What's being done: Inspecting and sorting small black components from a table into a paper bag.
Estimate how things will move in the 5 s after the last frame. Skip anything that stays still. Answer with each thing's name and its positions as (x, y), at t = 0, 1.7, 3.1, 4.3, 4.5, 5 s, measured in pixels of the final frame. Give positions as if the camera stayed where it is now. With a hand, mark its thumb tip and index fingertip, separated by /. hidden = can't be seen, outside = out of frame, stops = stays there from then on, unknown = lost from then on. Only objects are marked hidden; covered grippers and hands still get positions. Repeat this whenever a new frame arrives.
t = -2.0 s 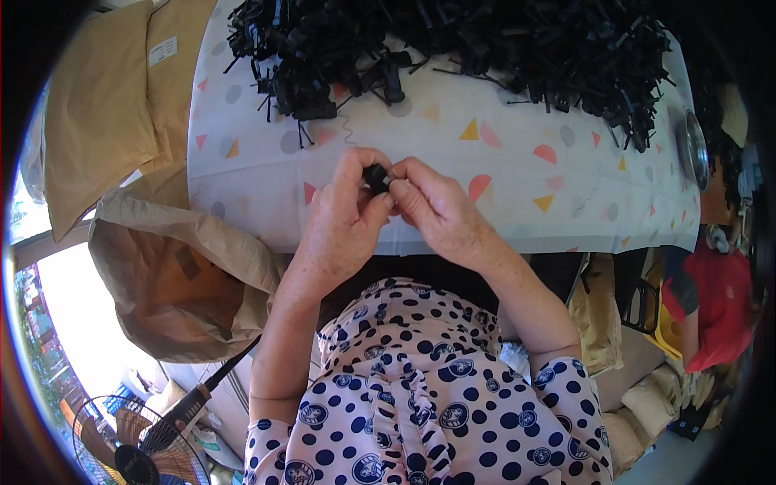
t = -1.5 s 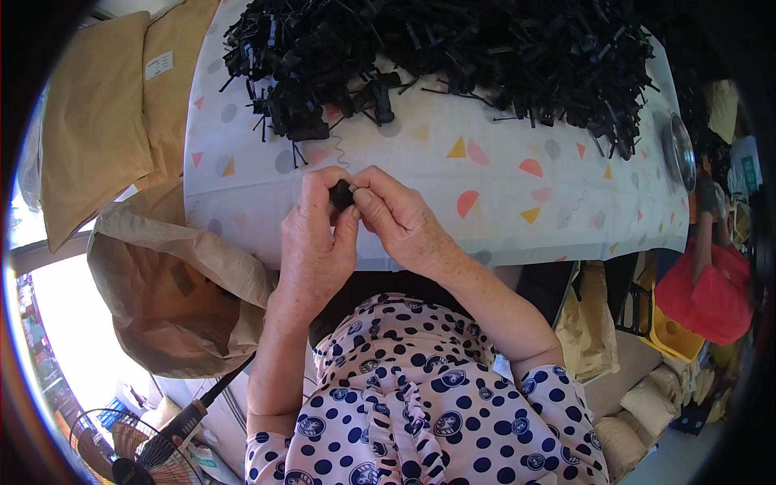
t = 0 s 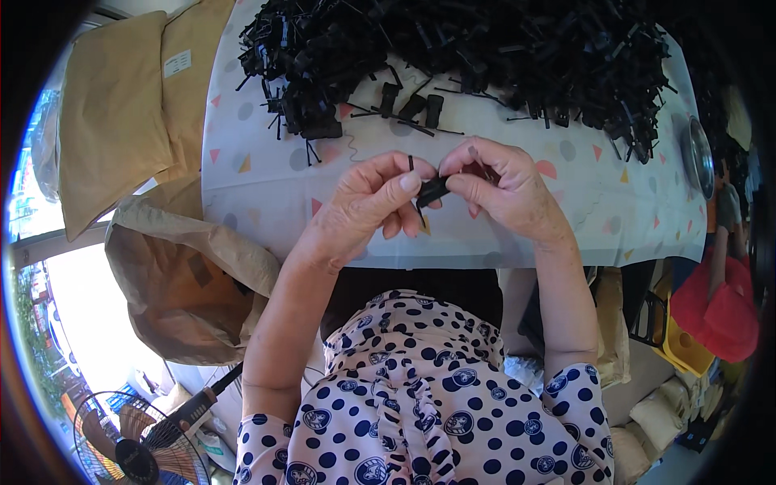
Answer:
small black plastic component: (432, 190) (362, 163) (373, 197) hidden hidden hidden
small black plastic component: (412, 107) (412, 107) (412, 107) (405, 164) (406, 185) (402, 193)
left hand: (414, 173)/(426, 171) (368, 173)/(358, 135) (378, 211)/(376, 183) (368, 171)/(396, 153) (373, 192)/(391, 166) (409, 214)/(401, 173)
right hand: (455, 180)/(451, 171) (415, 175)/(405, 157) (379, 197)/(379, 201) (431, 202)/(435, 200) (425, 221)/(430, 218) (416, 202)/(404, 176)

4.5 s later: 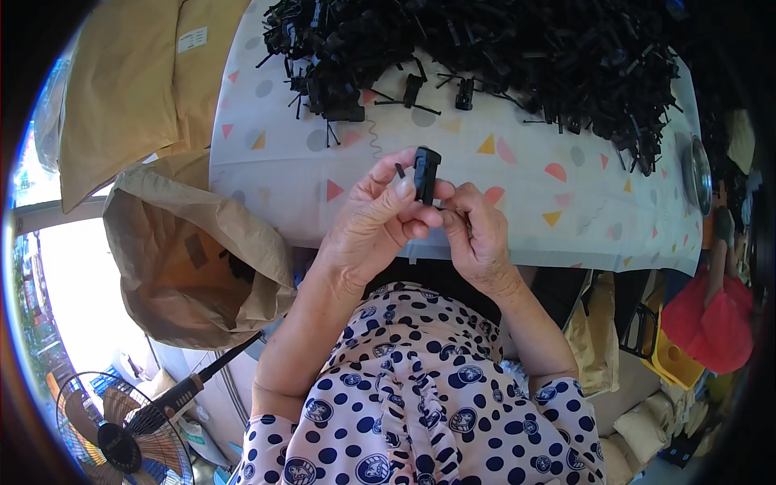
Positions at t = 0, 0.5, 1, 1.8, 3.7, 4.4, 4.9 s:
small black plastic component: (412, 90) (412, 90) (412, 90) (412, 90) (388, 137) (397, 188) (400, 194)
left hand: (399, 175)/(416, 152) (428, 202)/(424, 161) (401, 176)/(416, 152) (416, 188)/(421, 150) (340, 231)/(304, 170) (416, 203)/(401, 171) (409, 205)/(403, 178)
right hand: (443, 211)/(448, 207) (439, 189)/(426, 165) (422, 176)/(415, 153) (431, 176)/(434, 174) (423, 165)/(429, 160) (436, 203)/(434, 198) (413, 198)/(409, 197)

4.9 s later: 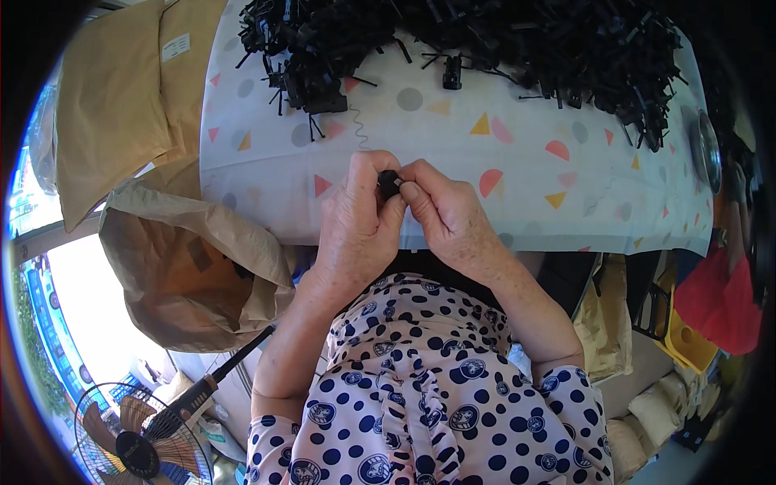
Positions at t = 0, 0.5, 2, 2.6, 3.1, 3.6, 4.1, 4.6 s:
small black plastic component: (388, 184) (353, 153) (400, 174) (264, 238) hidden hidden hidden hidden
left hand: (400, 195)/(390, 168) (357, 162)/(358, 127) (402, 187)/(408, 148) (274, 242)/(269, 211) (233, 376)/(212, 349) unknown
right hand: (403, 187)/(399, 186) (411, 167)/(403, 160) (416, 175)/(396, 151) (432, 184)/(424, 158) (446, 157)/(447, 149) (446, 151)/(449, 147) (452, 165)/(452, 161) (448, 178)/(445, 176)

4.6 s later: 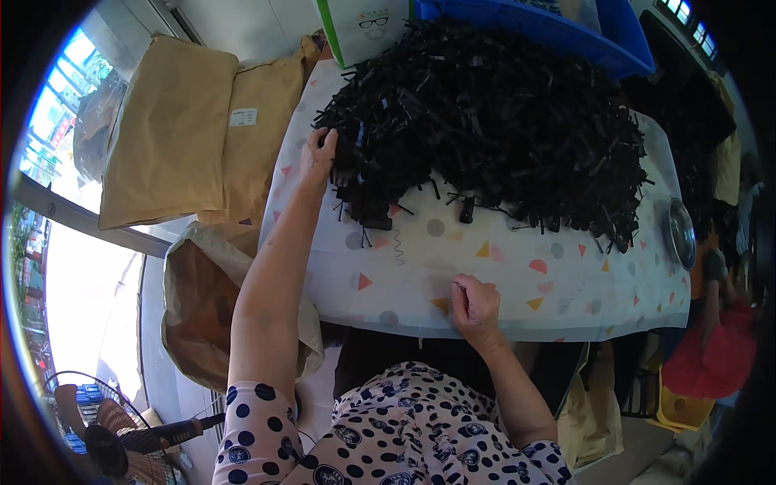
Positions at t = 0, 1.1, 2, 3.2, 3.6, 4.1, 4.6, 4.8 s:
small black plastic component: (467, 210) (471, 246) (417, 388) (401, 369) (371, 361) (399, 383) (392, 374) (390, 372)
left hand: (331, 133)/(324, 133) (348, 201)/(331, 189) (410, 380)/(420, 361) (396, 364)/(405, 349) (376, 358)/(374, 337) (398, 375)/(405, 350) (400, 371)/(399, 350) (400, 369)/(399, 353)
right hand: (456, 286)/(455, 285) (469, 265)/(471, 257) (438, 368)/(425, 366) (406, 357)/(398, 339) (406, 359)/(400, 346) (407, 367)/(407, 364) stops

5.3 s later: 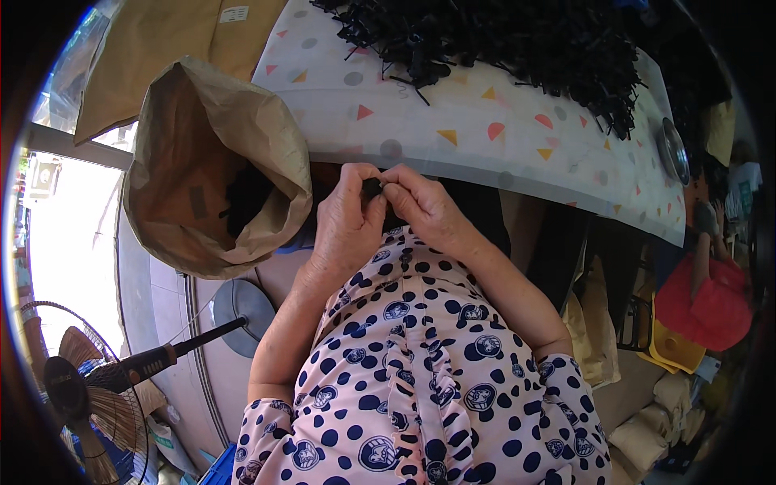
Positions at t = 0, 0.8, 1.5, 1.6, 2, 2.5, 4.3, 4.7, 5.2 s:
small black plastic component: hidden (485, 78) (419, 160) (425, 162) (429, 176) (427, 176) (413, 190) (396, 192) (240, 178)
left hand: (371, 195)/(366, 176) (293, 172)/(285, 147) (410, 168)/(415, 140) (420, 181)/(423, 149) (421, 192)/(427, 164) (421, 192)/(429, 163) (418, 207)/(419, 180) (402, 206)/(400, 185) (251, 177)/(238, 166)
right hand: (393, 181)/(390, 176) (492, 97)/(497, 103) (441, 188)/(433, 172) (454, 182)/(439, 161) (436, 183)/(424, 164) (436, 182)/(422, 164) (432, 197)/(425, 203) (411, 198)/(404, 195) (427, 111)/(441, 100)

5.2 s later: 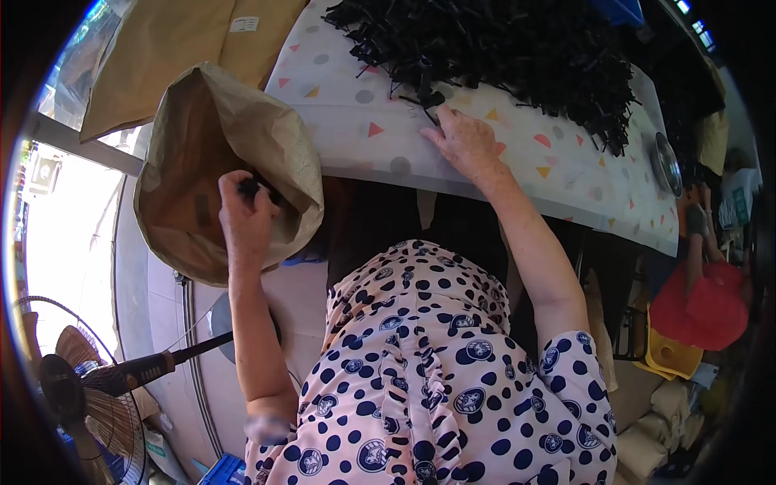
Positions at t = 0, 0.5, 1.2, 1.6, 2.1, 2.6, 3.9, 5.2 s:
small black plastic component: (432, 101) (426, 157) (441, 202) (435, 208) (424, 205) (401, 190) (419, 212) (400, 229)
left hand: (261, 189)/(248, 177) (411, 169)/(422, 147) (438, 217)/(437, 192) (432, 219)/(438, 194) (419, 213)/(427, 190) (392, 190)/(393, 168) (420, 225)/(422, 200) (400, 202)/(403, 204)
right hand: (430, 130)/(444, 119) (447, 186)/(445, 181) (458, 214)/(448, 203) (437, 212)/(430, 192) (428, 205)/(418, 186) (436, 203)/(429, 195) (429, 215)/(422, 221) (454, 102)/(463, 101)

